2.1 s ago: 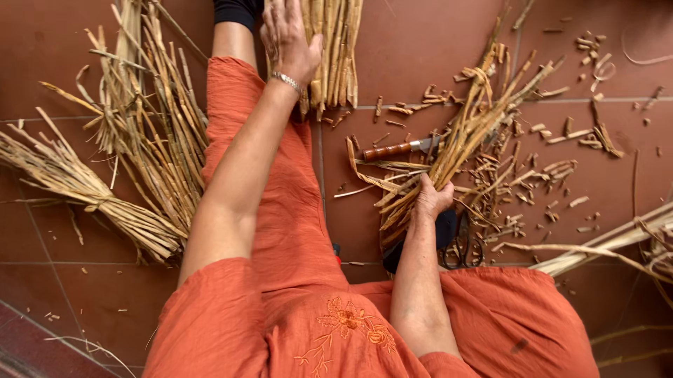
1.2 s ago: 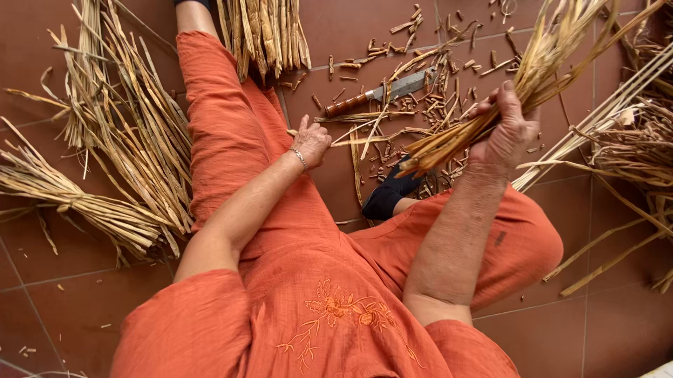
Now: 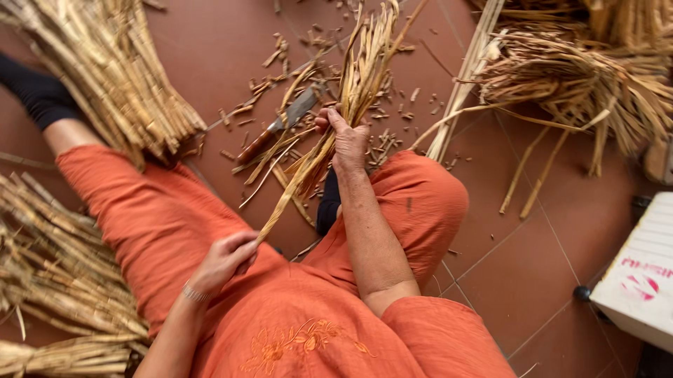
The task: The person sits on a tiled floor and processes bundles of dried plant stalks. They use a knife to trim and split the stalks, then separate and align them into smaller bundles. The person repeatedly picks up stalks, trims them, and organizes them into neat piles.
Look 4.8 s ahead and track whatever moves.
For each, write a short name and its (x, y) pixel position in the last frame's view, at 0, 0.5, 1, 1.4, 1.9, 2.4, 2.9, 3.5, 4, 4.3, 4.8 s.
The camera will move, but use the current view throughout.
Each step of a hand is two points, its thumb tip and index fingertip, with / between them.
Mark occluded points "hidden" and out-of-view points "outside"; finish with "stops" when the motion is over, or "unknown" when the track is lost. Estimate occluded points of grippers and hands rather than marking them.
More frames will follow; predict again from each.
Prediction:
loose bundle of dried stalks: (352, 100) (388, 0) outside outside (360, 2) (325, 65) (333, 100) (313, 97) (314, 102) (314, 102) (321, 104)
single long dried stalk: (294, 187) (257, 180) (160, 71) outside (92, 63) hidden hidden hidden hidden hidden hidden
left hand: (253, 245)/(262, 240) (204, 249)/(217, 256) (145, 97)/(161, 94) outside (135, 96)/(112, 83) (240, 116)/(251, 112) (284, 157)/(285, 150) (301, 148)/(300, 144) (282, 150)/(283, 145) (288, 159)/(292, 149) (273, 147)/(279, 139)
right hand: (332, 111)/(335, 107) (370, 8)/(377, 1) outside outside (346, 0)/outside (314, 86)/(312, 75) (321, 92)/(315, 87) (308, 95)/(301, 90) (300, 102)/(300, 93) (300, 99)/(301, 85) (318, 77)/(312, 71)

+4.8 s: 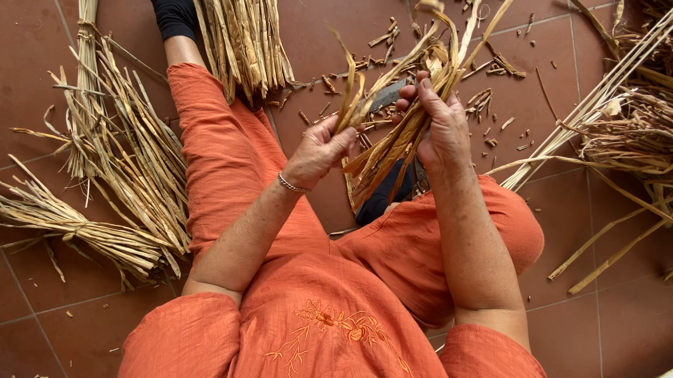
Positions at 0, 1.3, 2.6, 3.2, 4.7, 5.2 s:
loose bundle of dried stalks: (419, 110) (407, 84) (380, 114) (280, 65) (265, 72) (285, 49)
short dried stalk pieces: (328, 126) (328, 126) (328, 126) (328, 126) (326, 137) (304, 119)
left hand: (355, 135)/(362, 129) (345, 118)/(355, 105) (381, 155)/(375, 156) (304, 73)/(314, 75) (288, 104)/(290, 100) (299, 107)/(293, 98)
right hand: (429, 83)/(423, 75) (421, 54)/(413, 49) (412, 83)/(391, 79) (354, 137)/(346, 129) (346, 144)/(342, 140) (322, 128)/(318, 124)

